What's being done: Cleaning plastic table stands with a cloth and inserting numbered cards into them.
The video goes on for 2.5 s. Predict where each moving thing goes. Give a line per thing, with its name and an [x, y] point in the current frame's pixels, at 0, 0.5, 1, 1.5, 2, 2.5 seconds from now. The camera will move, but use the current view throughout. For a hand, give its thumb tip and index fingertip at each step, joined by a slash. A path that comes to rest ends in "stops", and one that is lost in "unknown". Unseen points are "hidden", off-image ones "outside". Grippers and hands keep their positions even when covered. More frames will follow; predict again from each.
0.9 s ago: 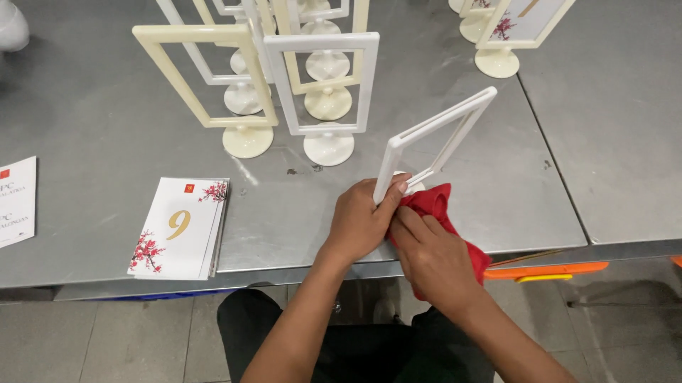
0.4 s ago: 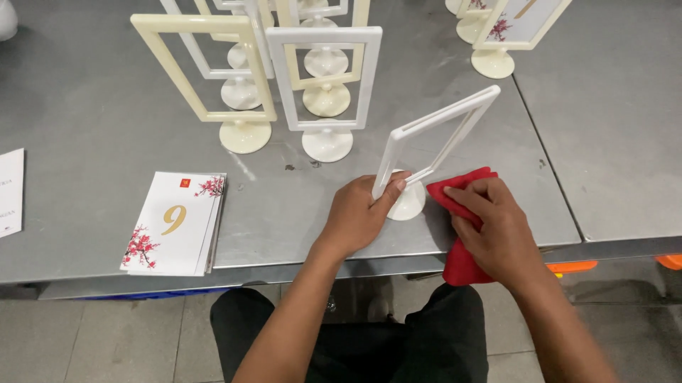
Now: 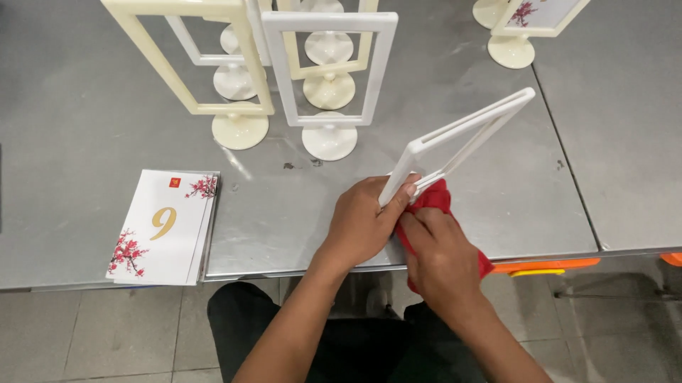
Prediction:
red cloth: [439, 229] [451, 223] [448, 224] [449, 233] [449, 226] [452, 236]
left hand: [417, 185]/[413, 185] [415, 185]/[412, 189] [414, 184]/[413, 184] [414, 184]/[411, 189] [413, 183]/[409, 199] [411, 186]/[413, 186]
right hand: [417, 230]/[405, 212] [426, 220]/[421, 207] [437, 214]/[432, 200] [430, 217]/[424, 203] [427, 226]/[412, 210] [438, 239]/[413, 219]

